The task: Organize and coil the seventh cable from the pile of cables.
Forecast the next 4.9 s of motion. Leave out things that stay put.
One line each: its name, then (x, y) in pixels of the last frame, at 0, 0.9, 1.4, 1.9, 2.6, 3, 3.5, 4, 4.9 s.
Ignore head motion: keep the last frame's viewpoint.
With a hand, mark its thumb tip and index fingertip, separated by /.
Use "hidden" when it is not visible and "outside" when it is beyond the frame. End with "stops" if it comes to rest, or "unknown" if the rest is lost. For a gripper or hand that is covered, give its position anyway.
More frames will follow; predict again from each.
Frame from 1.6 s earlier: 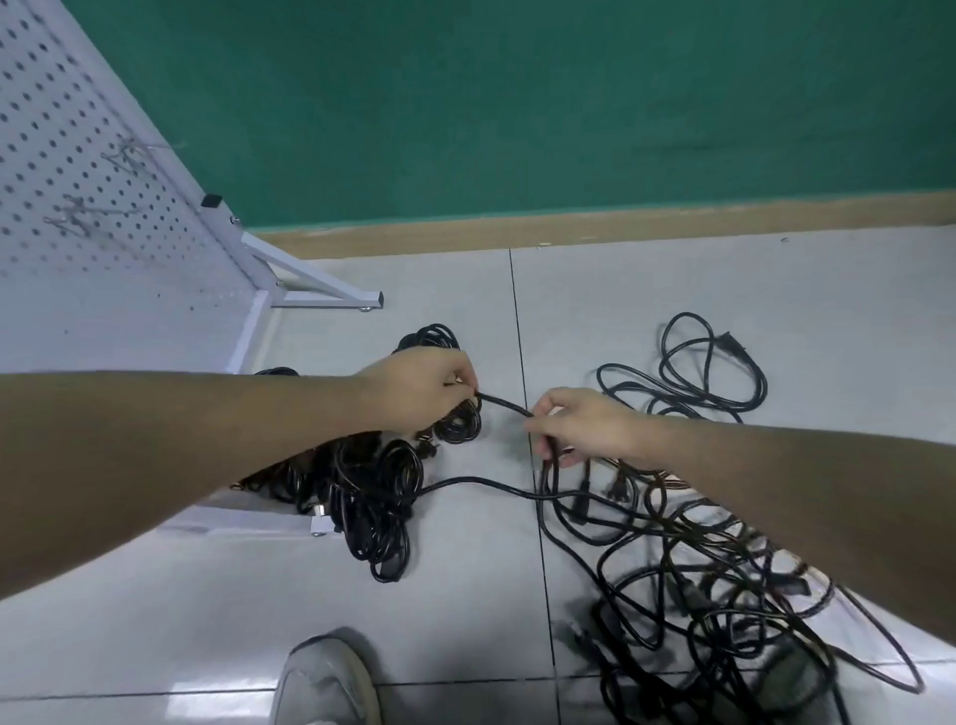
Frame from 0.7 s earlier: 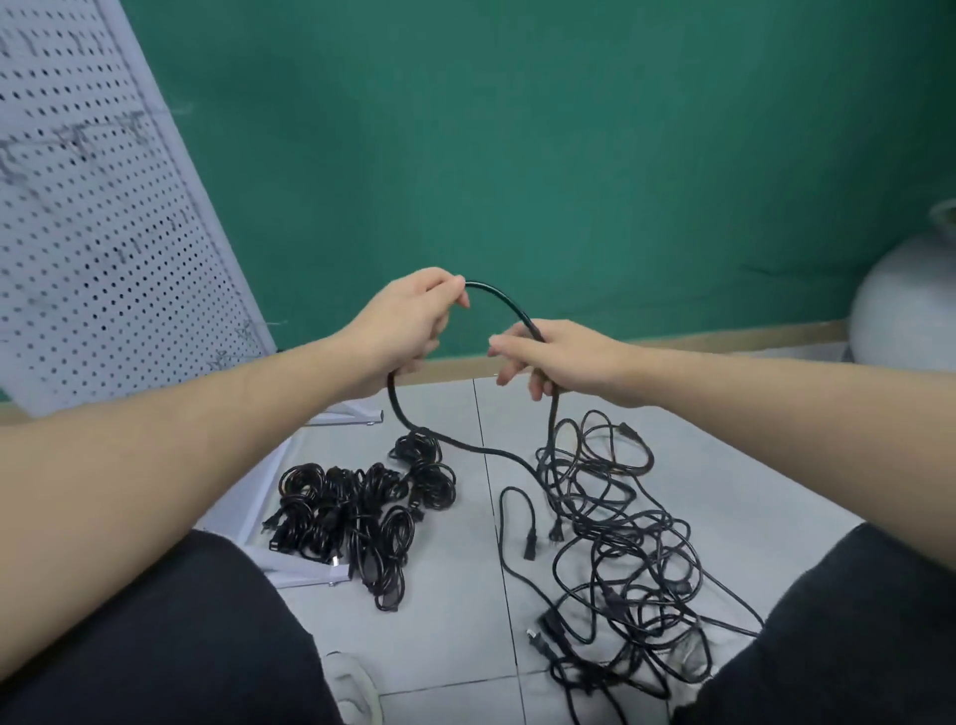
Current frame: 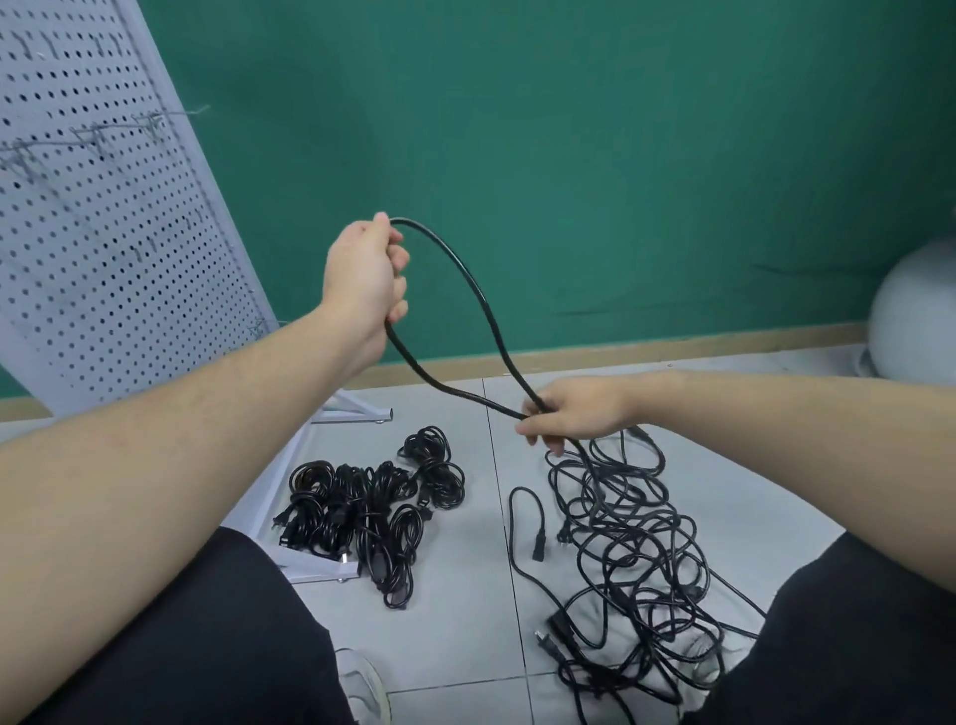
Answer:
black power cable: (463, 272) (534, 374) (520, 318) (513, 355) (506, 323) (500, 297) (477, 355) (503, 334) (496, 324)
left hand: (376, 222)/(393, 241) (520, 370)/(514, 388) (468, 321)/(474, 333) (526, 369)/(503, 374) (482, 331)/(471, 370) (430, 239)/(434, 270) (416, 348)/(409, 371) (512, 356)/(483, 349) (473, 326)/(451, 346)
right hand: (515, 429)/(537, 444) (540, 408)/(536, 411) (544, 362)/(569, 370) (509, 379)/(531, 381) (594, 308)/(595, 308) (547, 325)/(533, 390) (570, 338)/(587, 361) (509, 336)/(525, 345) (570, 386)/(598, 396)

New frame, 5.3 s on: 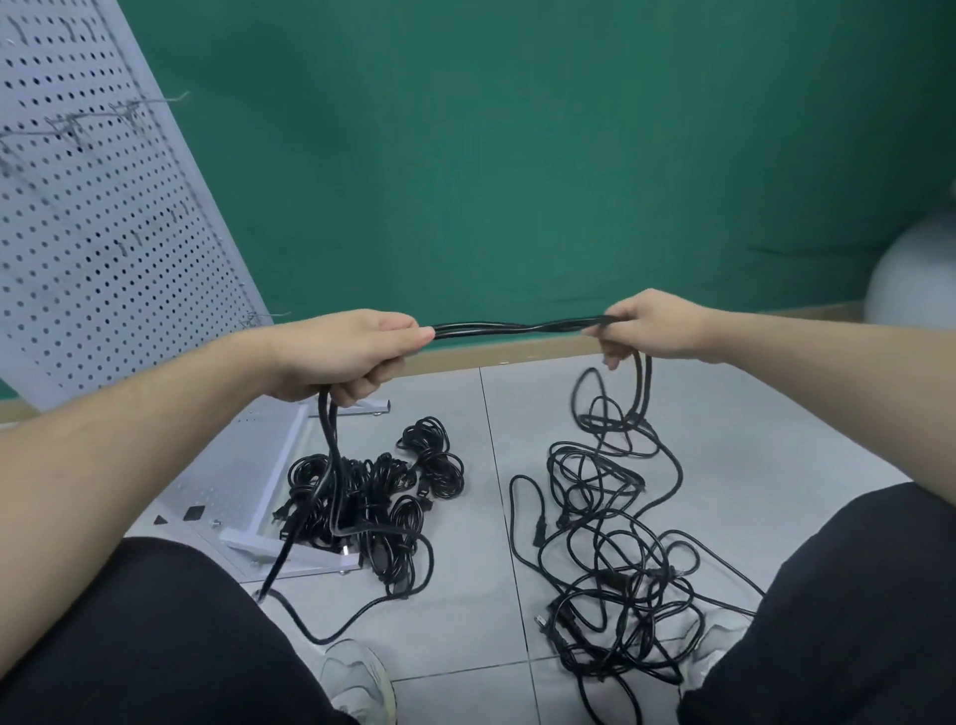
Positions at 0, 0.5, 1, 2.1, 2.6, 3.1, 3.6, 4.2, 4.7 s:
black power cable: (493, 327) (461, 355) (478, 327) (444, 346) (447, 315) (392, 386) (458, 355) (443, 356) (428, 390)
left hand: (435, 333)/(393, 354) (372, 421)/(362, 430) (501, 335)/(481, 370) (470, 316)/(453, 357) (423, 312)/(411, 335) (345, 417)/(330, 442) (449, 345)/(426, 383) (406, 350)/(343, 381) (383, 406)/(339, 434)
right hand: (581, 334)/(605, 352) (541, 331)/(545, 333) (483, 348)/(493, 332) (490, 336)/(450, 331) (479, 364)/(496, 361) (460, 358)/(468, 386) (461, 392)/(449, 361) (536, 361)/(566, 370) (545, 339)/(540, 352)

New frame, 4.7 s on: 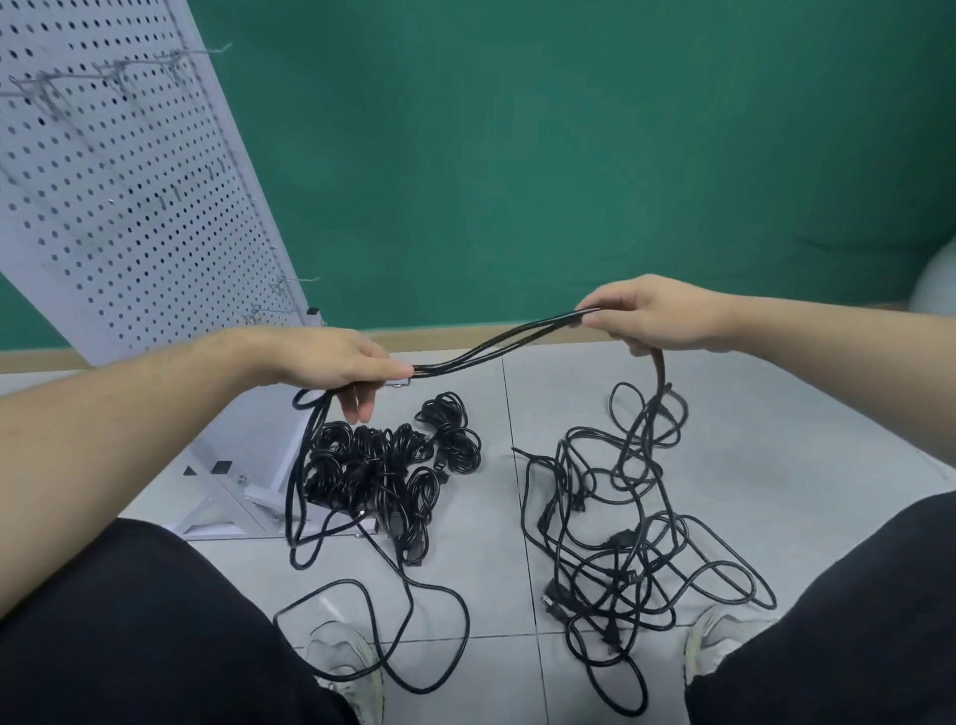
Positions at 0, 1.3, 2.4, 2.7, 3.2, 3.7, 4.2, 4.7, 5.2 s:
black power cable: (463, 360) (524, 322) (522, 333) (517, 237) (512, 247) (454, 298) (489, 373) (477, 274) (430, 256)
left hand: (419, 372)/(372, 398) (498, 346)/(474, 374) (492, 339)/(488, 361) (470, 251)/(473, 267) (473, 256)/(476, 273) (384, 324)/(381, 338) (524, 337)/(530, 388) (467, 304)/(468, 316) (361, 296)/(364, 311)
right hand: (584, 316)/(578, 329) (613, 365)/(619, 373) (642, 351)/(642, 372) (601, 394)/(623, 344) (528, 380)/(520, 366) (554, 316)/(543, 280) (524, 330)/(477, 315) (552, 247)/(575, 214) (535, 327)/(530, 342)

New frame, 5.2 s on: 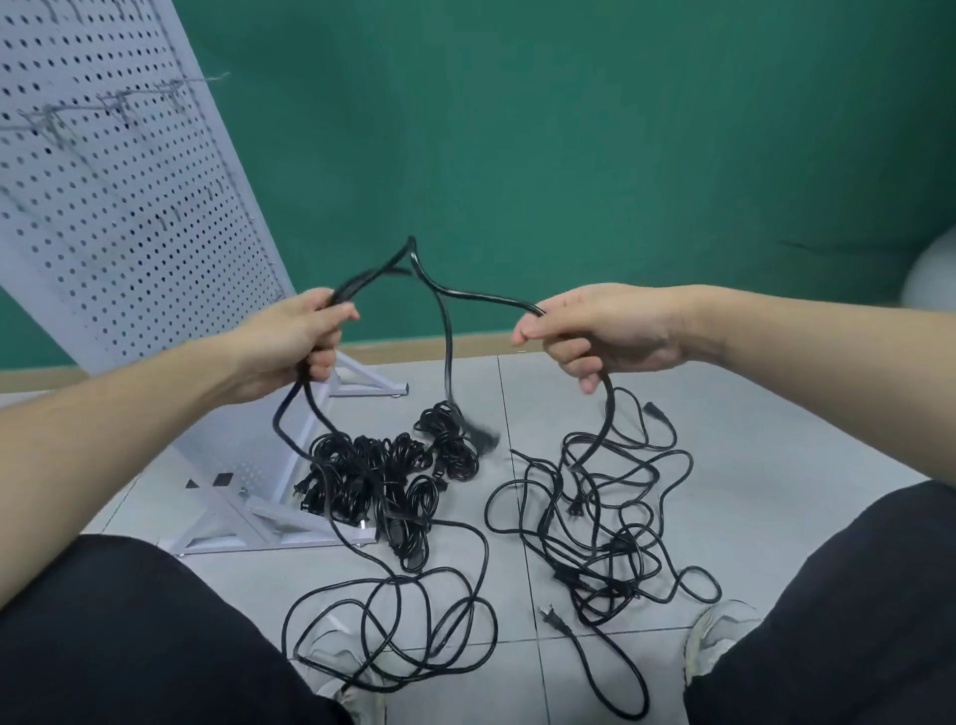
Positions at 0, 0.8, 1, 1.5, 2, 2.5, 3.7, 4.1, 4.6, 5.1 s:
black power cable: (418, 269) (397, 357) (415, 389) (437, 295) (423, 359) (498, 322) (526, 346) (475, 293) (411, 451) (408, 424)
left hand: (353, 310)/(357, 323) (354, 324)/(403, 318) (436, 324)/(464, 345) (394, 271)/(330, 307) (363, 376)/(372, 388) (504, 278)/(447, 331) (520, 327)/(459, 359) (440, 293)/(408, 337) (520, 339)/(529, 331) (547, 332)/(526, 361)
right hand: (519, 335)/(515, 349) (455, 324)/(458, 340) (444, 347)/(460, 357) (503, 364)/(519, 381) (570, 282)/(590, 302) (482, 404)/(535, 413) (492, 397)/(530, 388) (548, 362)/(556, 384) (517, 358)/(518, 378) (549, 394)/(574, 403)

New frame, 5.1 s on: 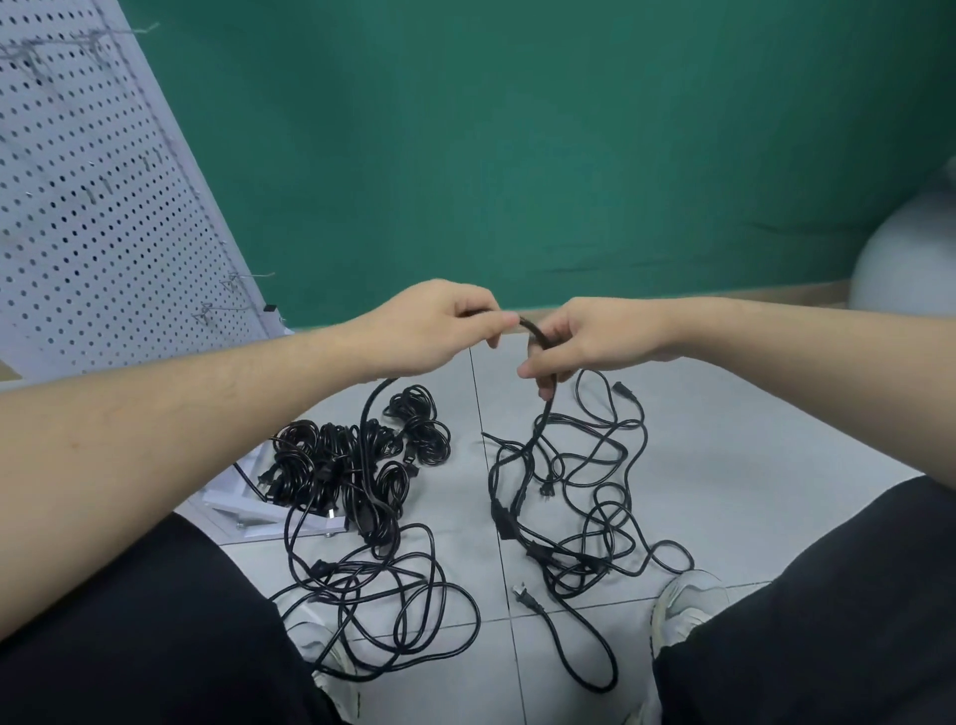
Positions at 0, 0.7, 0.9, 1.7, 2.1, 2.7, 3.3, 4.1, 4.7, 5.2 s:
black power cable: (370, 411) (505, 337) (532, 327) (503, 306) (540, 299) (518, 283) (502, 332) (518, 333) (478, 326) (467, 337)
left hand: (514, 312)/(493, 343) (499, 328)/(498, 336) (536, 318)/(528, 347) (472, 331)/(492, 303) (521, 306)/(527, 326) (524, 285)/(511, 338) (539, 365)/(540, 350) (535, 352)/(575, 337) (500, 278)/(532, 255) (478, 258)/(511, 231)
right hand: (517, 376)/(542, 385) (540, 329)/(532, 346) (529, 332)/(535, 352) (557, 322)/(548, 344) (564, 298)/(566, 314) (518, 264)/(558, 276) (507, 235)/(493, 256) (536, 223)/(534, 257) (509, 423)/(491, 428) (484, 401)/(523, 409)

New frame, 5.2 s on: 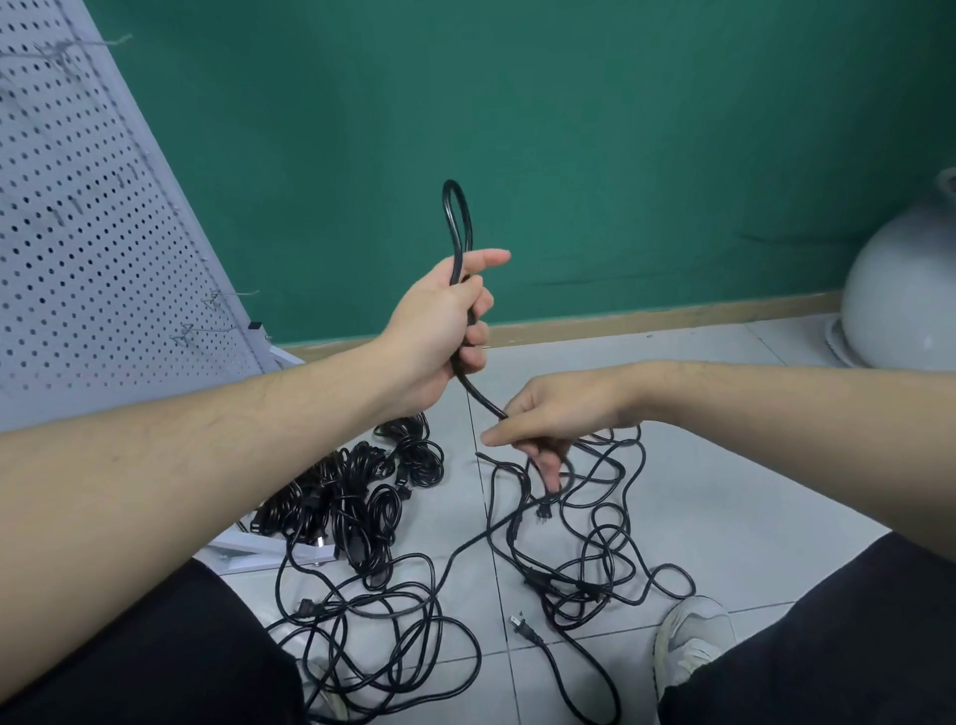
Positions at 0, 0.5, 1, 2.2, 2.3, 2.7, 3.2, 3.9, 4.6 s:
black power cable: (460, 371) (450, 391) (485, 336) (444, 326) (449, 327) (473, 328) (489, 330) (417, 247) (404, 312)
left hand: (472, 287)/(507, 259) (440, 308)/(477, 298) (506, 352)/(492, 374) (467, 334)/(460, 379) (477, 334)/(480, 373) (499, 339)/(510, 362) (528, 374)/(558, 369) (444, 260)/(471, 240) (425, 317)/(438, 322)
right hand: (479, 439)/(521, 447) (530, 338)/(528, 359) (506, 320)/(568, 332) (524, 256)/(522, 283) (522, 259)/(511, 289) (516, 262)/(504, 295) (507, 219)/(533, 266) (464, 408)/(466, 423) (482, 425)/(512, 432)

